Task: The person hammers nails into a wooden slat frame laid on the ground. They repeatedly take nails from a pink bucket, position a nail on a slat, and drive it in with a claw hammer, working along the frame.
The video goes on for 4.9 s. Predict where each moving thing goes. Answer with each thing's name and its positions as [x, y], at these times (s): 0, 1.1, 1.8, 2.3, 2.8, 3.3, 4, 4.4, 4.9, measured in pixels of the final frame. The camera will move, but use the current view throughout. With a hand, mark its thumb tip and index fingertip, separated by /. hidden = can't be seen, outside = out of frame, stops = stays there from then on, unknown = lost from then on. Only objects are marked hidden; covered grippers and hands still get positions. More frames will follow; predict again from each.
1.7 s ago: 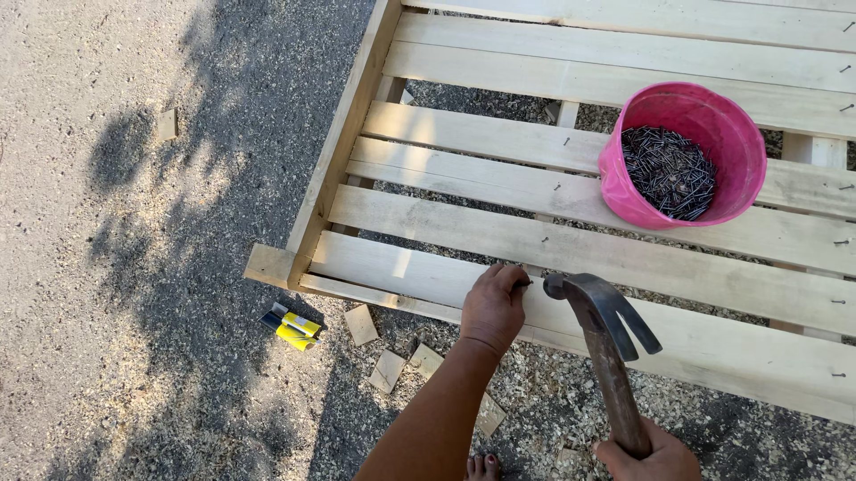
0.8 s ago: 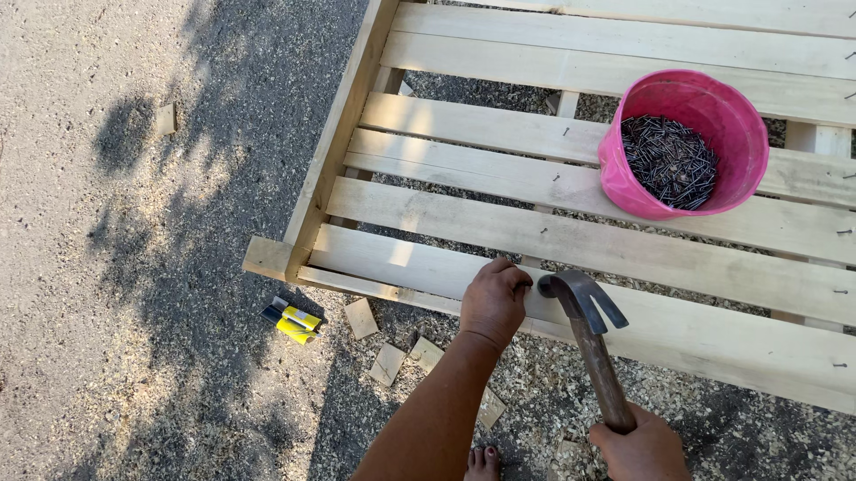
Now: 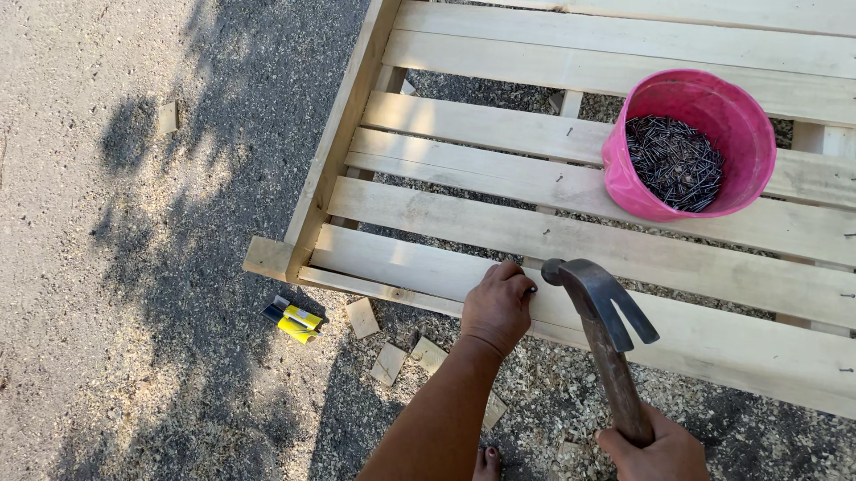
claw hammer: [605, 342] [608, 355] [610, 343] [631, 357] [588, 344] [612, 289] [598, 328] [595, 336] [594, 326]
left hand: [530, 292]/[532, 292] [514, 287]/[499, 268] [515, 291]/[501, 272] [514, 290]/[500, 268] [513, 290]/[497, 268] [502, 292]/[486, 279] [627, 203]/[623, 198] [613, 214]/[613, 213] [636, 181]/[639, 179]
right hand: [606, 435]/[617, 418] [599, 420]/[611, 404] [585, 419]/[594, 405] [586, 421]/[600, 412] [587, 422]/[599, 407] [645, 369]/[654, 357] [617, 360]/[619, 356] [609, 362]/[611, 363] [616, 360]/[614, 355]

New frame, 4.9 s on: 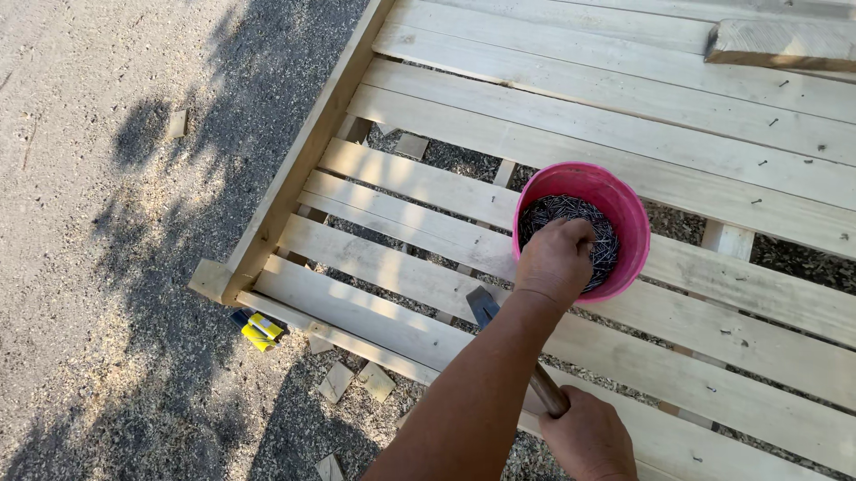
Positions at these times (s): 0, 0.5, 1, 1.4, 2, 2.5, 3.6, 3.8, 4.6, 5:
claw hammer: [536, 374] [514, 324] [550, 383] [555, 382] [560, 376] [589, 352] [619, 292] [631, 293] [693, 282] [652, 269]
pink bucket of nails: [582, 231] [582, 231] [582, 231] [582, 231] [582, 231] [582, 231] [582, 231] [582, 231] [641, 146] [663, 43]
steel nail: hidden hidden hidden hidden hidden [486, 232] [466, 214] [546, 223] hidden hidden
left hand: [585, 243]/[589, 241] [586, 267]/[585, 259] [603, 260]/[605, 257] [587, 255]/[603, 233] [614, 252]/[609, 246] [481, 234]/[486, 227] [468, 216]/[467, 215] [544, 230]/[540, 223] [582, 167]/[585, 166] [613, 111]/[608, 110]
right hand: [550, 412]/[551, 405] [543, 407]/[559, 409] [554, 418]/[564, 412] [564, 424]/[571, 417] [576, 422]/[583, 413] [608, 424]/[618, 403] [574, 371]/[585, 377] [576, 367]/[586, 370] [615, 351]/[626, 358] [593, 336]/[602, 340]

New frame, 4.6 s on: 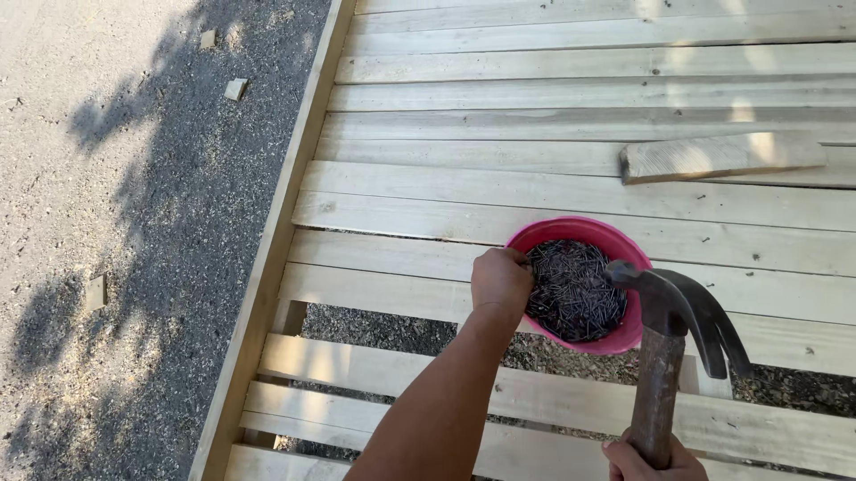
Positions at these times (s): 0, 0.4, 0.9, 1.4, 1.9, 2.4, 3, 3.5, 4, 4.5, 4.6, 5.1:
claw hammer: [661, 351] [619, 341] [548, 370] [555, 362] [554, 355] [542, 346] [549, 339] [539, 347] [567, 323] [549, 343] [543, 341] [538, 330]
pink bucket of nails: [578, 285] [569, 159] [538, 174] stops
left hand: [524, 265]/[527, 261] [537, 205]/[533, 203] [474, 308]/[473, 305] [482, 307]/[482, 303] [482, 308]/[481, 305] [479, 308]/[481, 305] [440, 327]/[445, 284] [441, 325]/[443, 286] [477, 248]/[483, 226] [547, 221]/[551, 220] [543, 227]/[546, 228] [539, 218]/[544, 214]
right hand: [611, 445]/[624, 450] [585, 431]/[594, 431] [560, 449]/[570, 433] [569, 443]/[580, 425] [569, 437]/[580, 411] [564, 431]/[575, 410] [570, 424]/[583, 405] [563, 426]/[573, 403] [580, 396]/[592, 389] [558, 394]/[568, 390] [552, 390]/[558, 393] [548, 380]/[555, 386]

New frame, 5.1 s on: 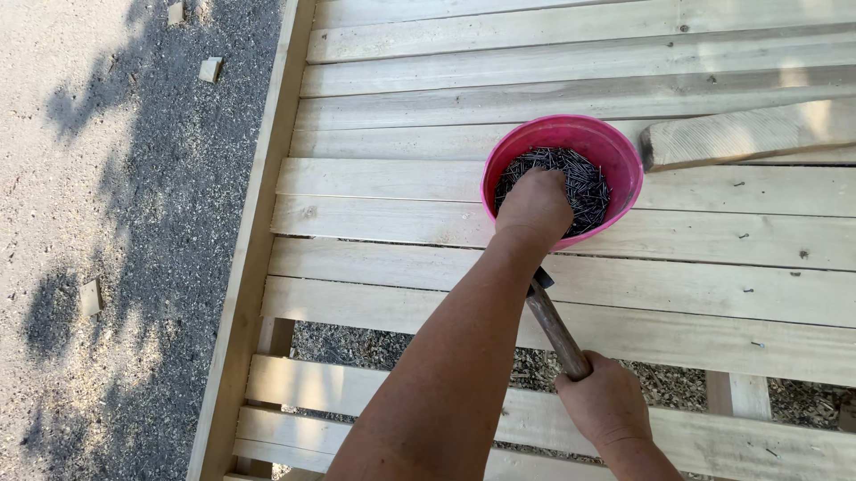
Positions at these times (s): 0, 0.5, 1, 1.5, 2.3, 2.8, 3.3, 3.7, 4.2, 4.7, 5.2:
claw hammer: [550, 321] [554, 305] [561, 300] [568, 299] [544, 306] [540, 300] [548, 293] [565, 276] [574, 290] [571, 307] [550, 294]
steel nail: hidden hidden [466, 253] [484, 259] [486, 262] hidden hidden hidden hidden hidden hidden
left hand: [548, 200]/[554, 195] [535, 180]/[541, 158] [471, 251]/[468, 247] [483, 260]/[483, 258] [485, 260]/[486, 258] [466, 264]/[471, 263] [468, 265]/[473, 265] [475, 224]/[478, 221] [581, 190]/[584, 189] [574, 201]/[573, 194] [581, 175]/[590, 173]
right hand: [562, 375]/[569, 379] [567, 370]/[577, 376] [573, 371]/[589, 367] [579, 372]/[595, 369] [564, 382]/[580, 371] [550, 373]/[561, 366] [560, 372]/[574, 372] [586, 347]/[597, 340] [587, 342]/[593, 331] [582, 347]/[585, 347] [572, 346]/[579, 348]

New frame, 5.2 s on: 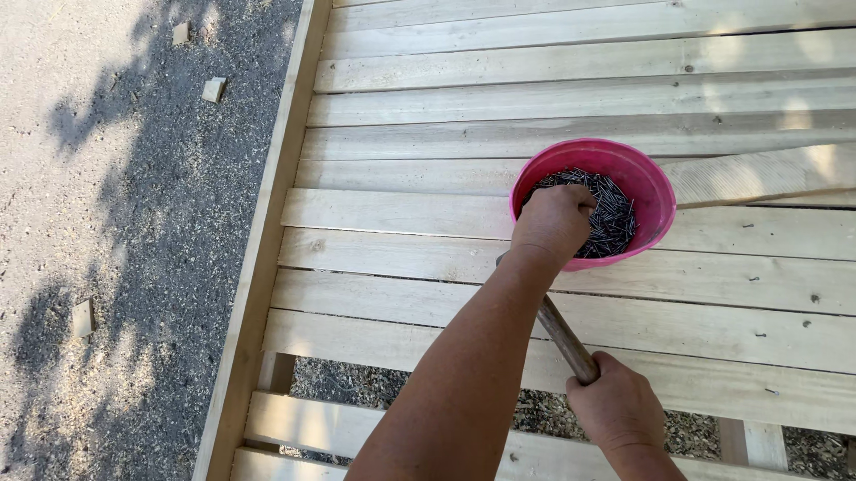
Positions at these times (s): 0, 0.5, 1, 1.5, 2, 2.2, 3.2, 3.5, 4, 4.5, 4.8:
claw hammer: [554, 323] [548, 323] [550, 326] [550, 324] [589, 304] [592, 287] [581, 317] [568, 307] [559, 302] [551, 296] [562, 295]
steel nail: hidden hidden hidden hidden [451, 235] [478, 256] [487, 262] [490, 261] stops
left hand: [585, 206]/[594, 203] [573, 205]/[586, 199] [572, 211]/[589, 194] [579, 210]/[593, 203] [454, 232]/[456, 228] [476, 254]/[477, 253] [489, 262]/[491, 262] [493, 261]/[493, 263] [477, 268]/[479, 256] [474, 287]/[471, 252] [477, 286]/[473, 253]
right hand: [577, 378]/[584, 379] [571, 381]/[578, 384] [571, 387]/[582, 382] [572, 385]/[583, 383] [607, 376]/[625, 360] [599, 366]/[613, 361] [590, 398]/[606, 378] [575, 393]/[590, 370] [573, 380]/[590, 359] [564, 371]/[574, 356] [573, 375]/[584, 362]

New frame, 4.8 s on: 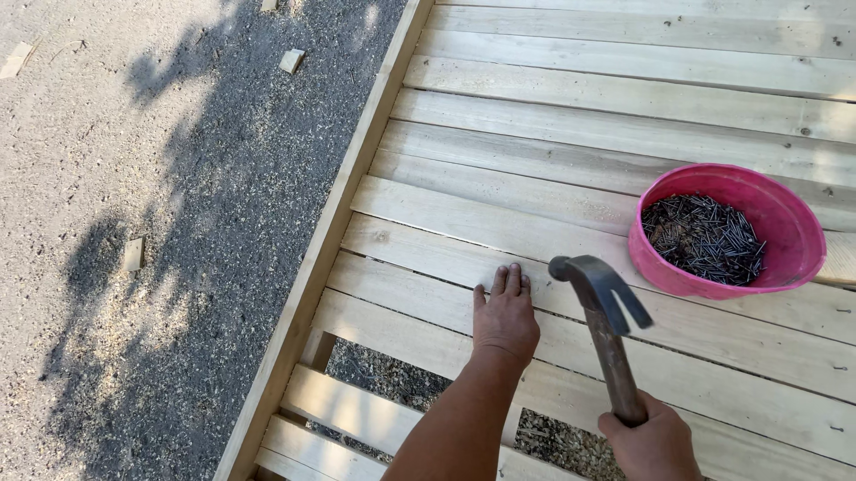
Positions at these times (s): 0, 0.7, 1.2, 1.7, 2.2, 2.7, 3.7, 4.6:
claw hammer: [606, 334] [610, 322] [647, 298] [626, 271] [615, 270] [613, 276] [628, 324] [631, 337]
left hand: [522, 307]/[523, 272] [518, 303]/[519, 273] [528, 275]/[529, 269] [781, 278]/[739, 270] [716, 267]/[708, 268] [712, 268]/[694, 247] [706, 252]/[733, 248] [730, 238]/[740, 231]
right hand: [603, 417]/[616, 407] [615, 406]/[626, 399] [647, 370]/[660, 364] [639, 360]/[645, 380] [627, 365]/[638, 373] [628, 369]/[637, 380] [613, 368]/[633, 385] [632, 387]/[640, 388]

